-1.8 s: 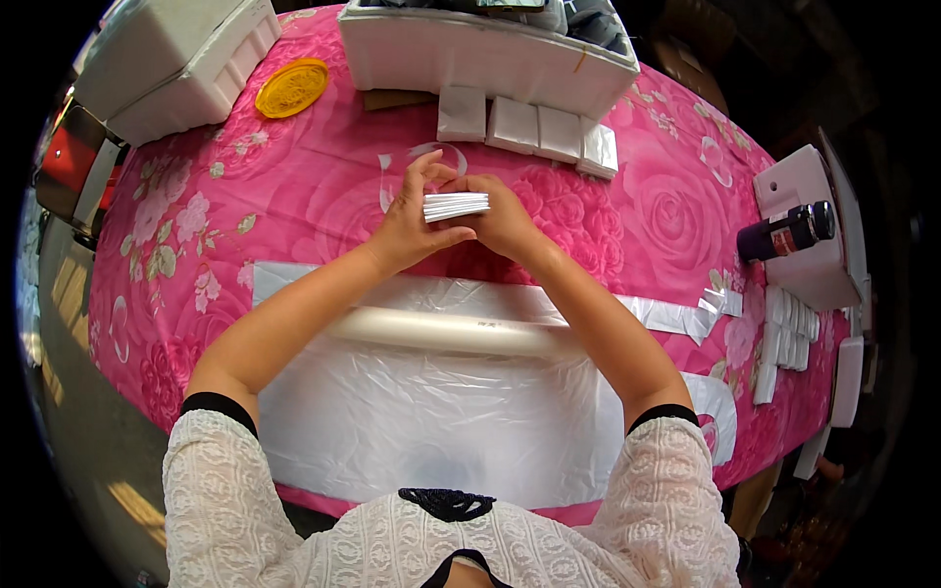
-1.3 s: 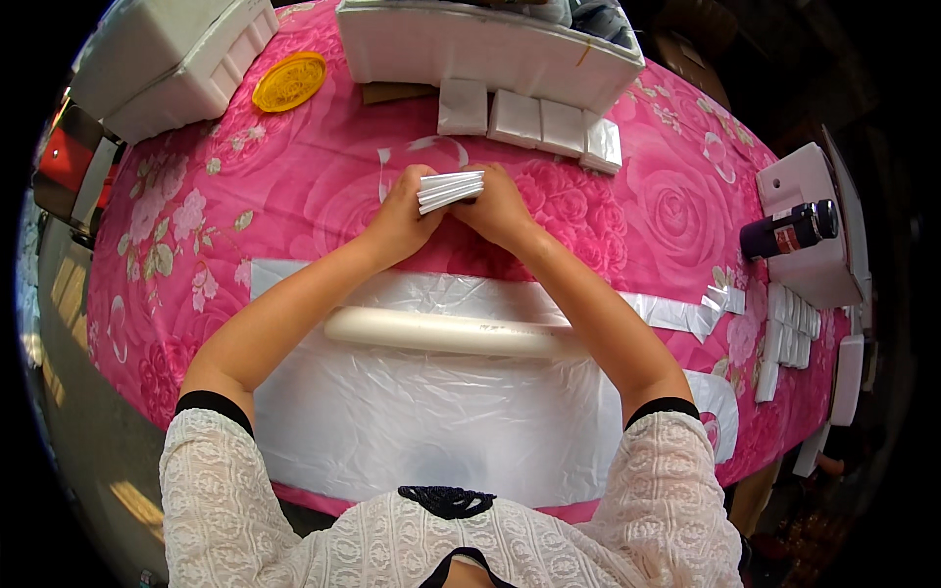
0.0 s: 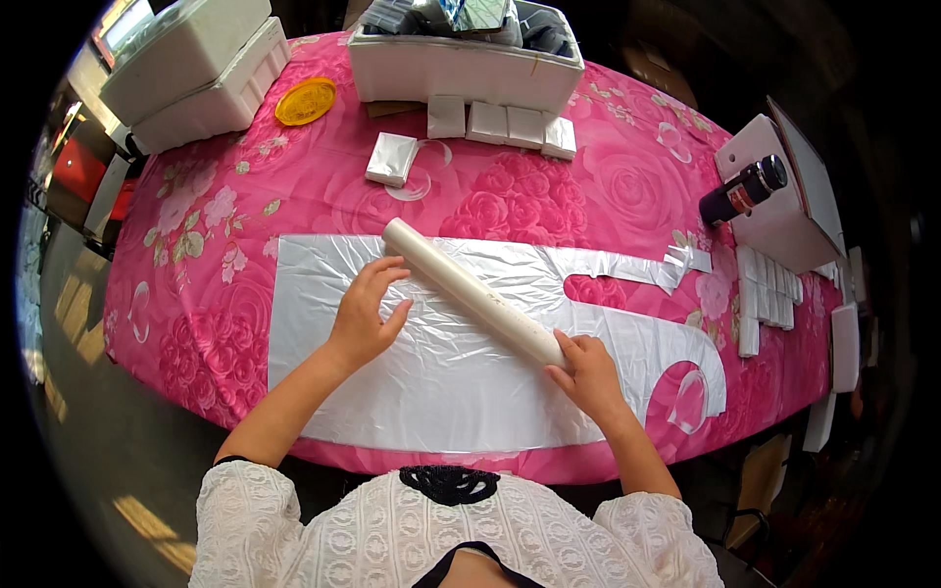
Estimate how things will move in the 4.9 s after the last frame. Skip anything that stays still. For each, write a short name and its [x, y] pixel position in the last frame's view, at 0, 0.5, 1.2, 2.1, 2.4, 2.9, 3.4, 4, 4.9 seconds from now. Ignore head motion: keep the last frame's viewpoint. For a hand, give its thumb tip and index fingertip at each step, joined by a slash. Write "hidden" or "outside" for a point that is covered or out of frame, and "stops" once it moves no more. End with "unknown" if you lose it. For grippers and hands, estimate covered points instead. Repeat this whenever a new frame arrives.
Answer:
white plastic pipe: [478, 298] [502, 378] [542, 395] [501, 378] [545, 384] [543, 382] [540, 383] [540, 383] [550, 382]
thin white plastic apron: [463, 350] [463, 350] [560, 373] [451, 332] [441, 323] [464, 348] [453, 342] [479, 351] [437, 345]
left hand: [409, 305]/[405, 273] [506, 441]/[510, 390] [561, 441]/[564, 403] [339, 341]/[344, 347] [327, 339]/[332, 343] [521, 381]/[530, 339] [516, 379]/[521, 332] [520, 379]/[524, 333] [407, 416]/[410, 378]
right hand: [549, 371]/[557, 334] [592, 366]/[604, 334] [661, 372]/[667, 372] [501, 473]/[525, 469] [535, 476]/[551, 472] [530, 479]/[550, 477] [547, 267]/[540, 286] [732, 233]/[725, 213] [564, 414]/[561, 378]

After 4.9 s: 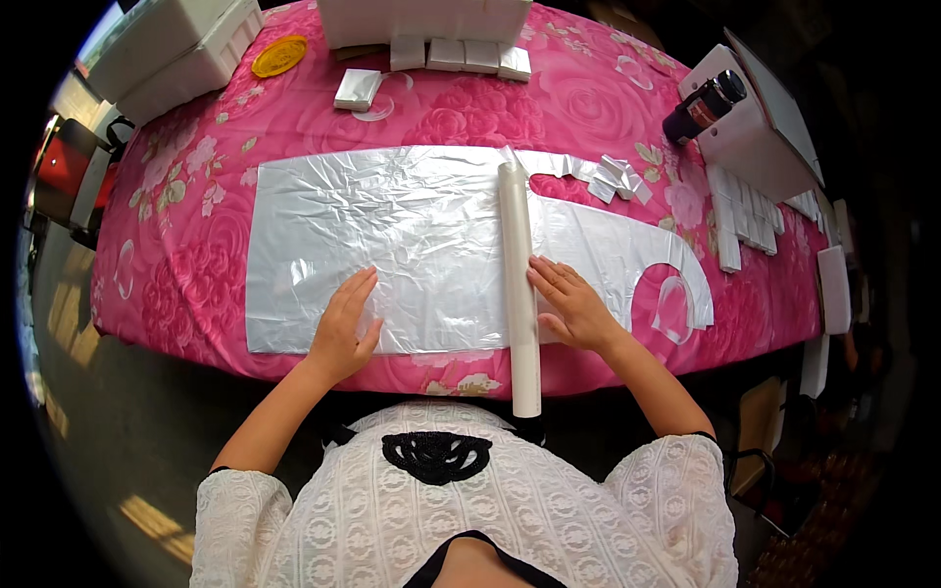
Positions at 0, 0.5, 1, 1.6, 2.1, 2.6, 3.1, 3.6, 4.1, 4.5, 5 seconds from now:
white plastic pipe: [520, 285] [346, 283] [285, 284] [376, 252] [399, 272] [389, 343] [380, 348] [394, 361] [445, 287] [446, 286] [577, 228]
thin white plastic apron: [404, 253] [328, 262] [277, 253] [381, 211] [413, 228] [412, 308] [419, 291] [474, 250] [455, 243] [446, 248] [445, 257]
left hand: [376, 323]/[375, 277] [303, 381]/[291, 345] [314, 380]/[307, 364] [342, 393]/[383, 378] [366, 326]/[396, 343] [358, 397]/[370, 410] [348, 414]/[362, 423] [336, 407]/[338, 382] [419, 367]/[429, 318] [437, 395]/[437, 333] [437, 391]/[446, 323]
right hand: [537, 314]/[530, 276] [340, 327]/[329, 297] [270, 288]/[271, 229] [357, 226]/[354, 203] [373, 295]/[377, 263] [465, 206]/[464, 207] [468, 213]/[470, 221] [543, 178]/[541, 183] [494, 176]/[495, 179] [458, 244]/[459, 217] [577, 246]/[588, 217]

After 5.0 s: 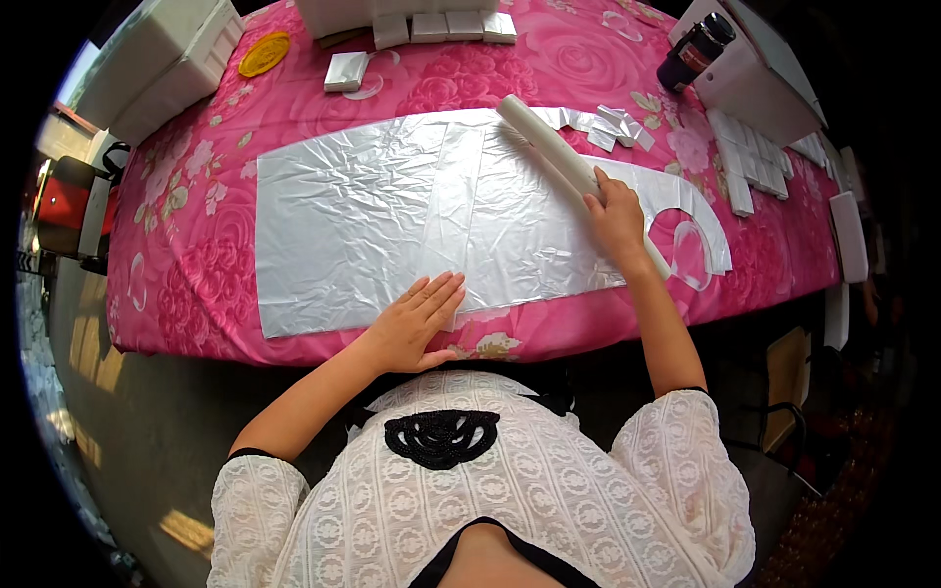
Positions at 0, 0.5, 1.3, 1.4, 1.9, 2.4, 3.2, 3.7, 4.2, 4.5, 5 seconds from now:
white plastic pipe: [582, 179] [452, 211] [451, 148] stops
thin white plastic apron: [451, 220] [448, 246] [450, 259] [451, 262] [447, 217] [447, 220] [453, 231] [466, 270] [465, 243] [465, 241] [473, 250]
left hand: [456, 358]/[459, 287] [474, 362]/[476, 309] [430, 337]/[454, 318] [434, 321]/[455, 297] [417, 232]/[414, 217] [470, 294]/[452, 241] [445, 290]/[447, 273] [442, 305]/[459, 287] [451, 260]/[435, 234] [451, 253]/[427, 207] unknown
right hand: [585, 198]/[592, 168] [469, 220]/[450, 193] [479, 298]/[451, 273] [480, 291]/[454, 266] [473, 237]/[474, 243] [467, 243]/[479, 222] [480, 251]/[461, 239] [489, 292]/[473, 280] [482, 249]/[488, 260] [481, 247]/[492, 263] [488, 265]/[501, 252]

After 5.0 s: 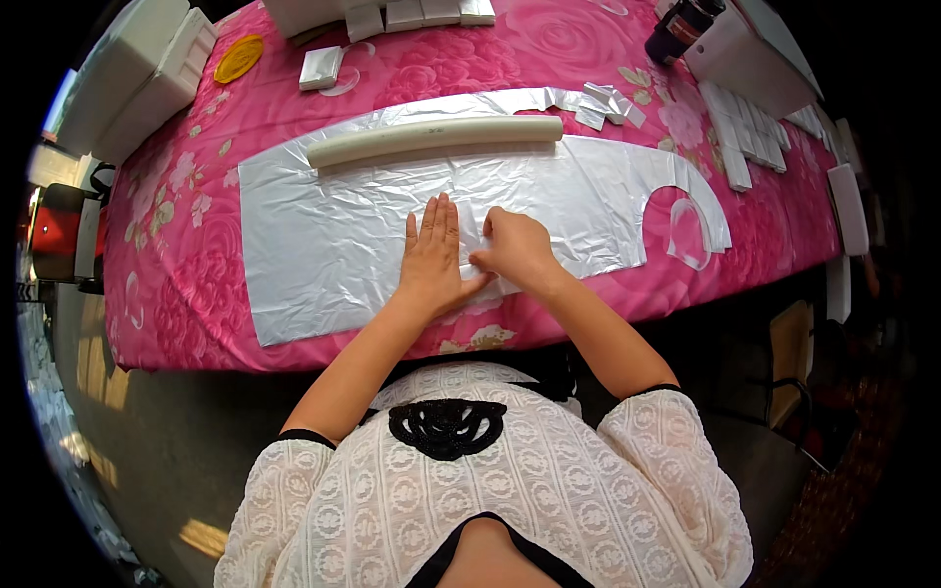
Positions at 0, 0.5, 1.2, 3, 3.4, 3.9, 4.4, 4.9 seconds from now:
white plastic pipe: [434, 135] [434, 135] [434, 135] [491, 230] [504, 229] [483, 232] [483, 232] [472, 238]
thin white plastic apron: [460, 243] [429, 233] [329, 226] [369, 63] stops
thin white plastic apron: [444, 206] [444, 206] [444, 206] [496, 211] [509, 210] [456, 224] [446, 222] [427, 226]
right hand: [478, 255]/[491, 240] [395, 264]/[395, 215] [360, 211]/[361, 206] [677, 180]/[680, 169] [636, 189]/[643, 185] [486, 308]/[472, 272] [456, 293]/[462, 275] [480, 348]/[514, 343]

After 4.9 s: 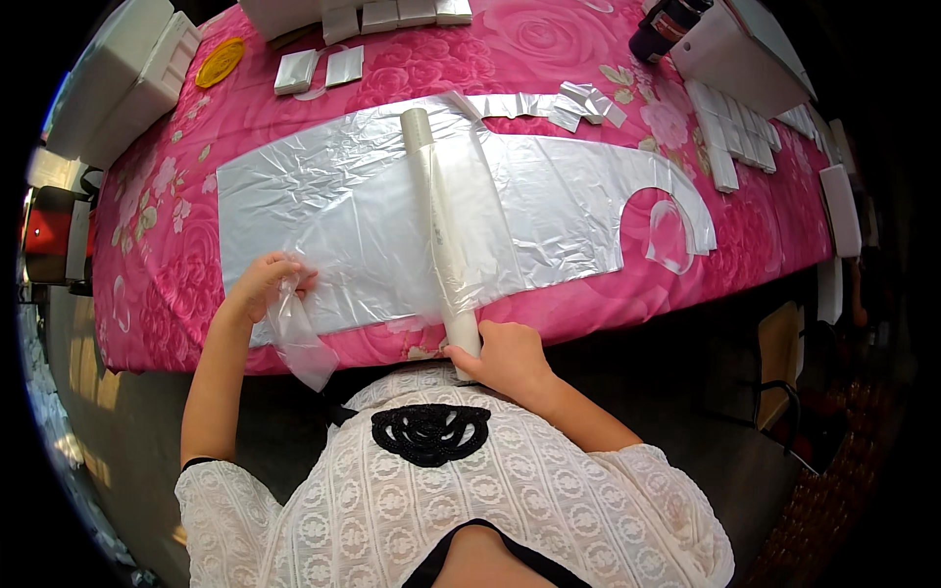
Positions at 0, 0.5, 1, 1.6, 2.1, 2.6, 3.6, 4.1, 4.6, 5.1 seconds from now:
white plastic pipe: [443, 243] [494, 232] stops
thin white plastic apron: [404, 228] [397, 228] [391, 224] [369, 225] [385, 221] [388, 229] [395, 222] [393, 219] [401, 218] [365, 216]
left hand: [297, 265]/[303, 266] [274, 255]/[277, 256] [274, 240]/[270, 235] [289, 260]/[288, 249] [373, 281]/[372, 261] [278, 260]/[279, 251] [464, 240]/[463, 193] stops
right hand: [451, 353]/[486, 348] [505, 336]/[527, 338] [507, 338]/[529, 333] [439, 312]/[460, 278] [380, 307]/[385, 294] [616, 216]/[615, 218] [501, 349]/[525, 329] [472, 109]/[468, 131] [683, 72]/[671, 61] [272, 260]/[261, 201]

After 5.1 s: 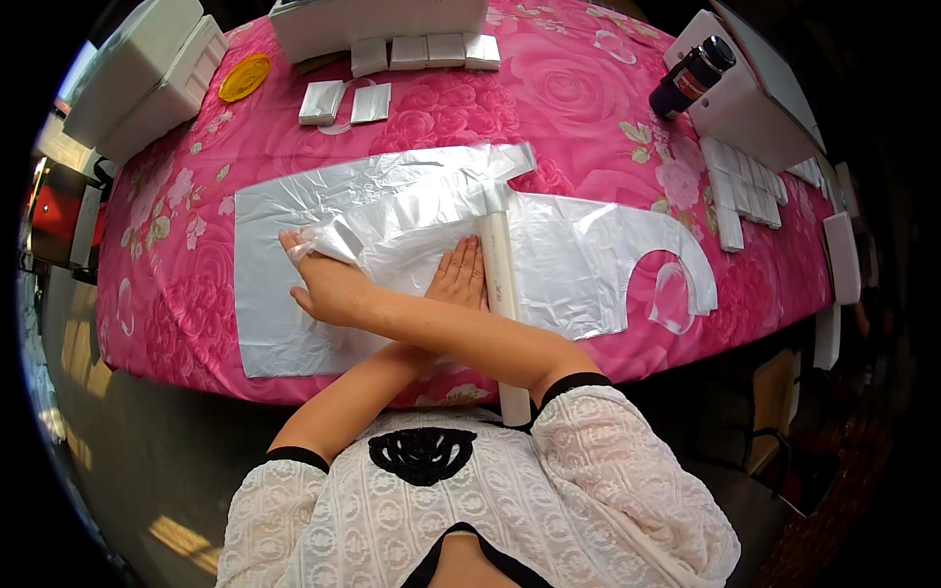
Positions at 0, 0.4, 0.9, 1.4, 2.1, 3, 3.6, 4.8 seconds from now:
thin white plastic apron: [385, 262] [373, 262] [372, 266] [368, 267] [386, 262] [385, 264] [379, 266] [366, 271]
left hand: [481, 293]/[476, 247] [444, 333]/[449, 289] [362, 262]/[350, 239] [358, 273]/[335, 230] [358, 272]/[350, 241] [409, 177]/[408, 163] [283, 305]/[278, 285] [305, 314]/[287, 286]
right hand: [290, 294]/[284, 234] [329, 306]/[319, 236] [379, 292]/[366, 286] [384, 228]/[387, 223] [633, 154]/[634, 149] [608, 120]/[611, 123] [631, 201]/[650, 173] [492, 329]/[477, 283]

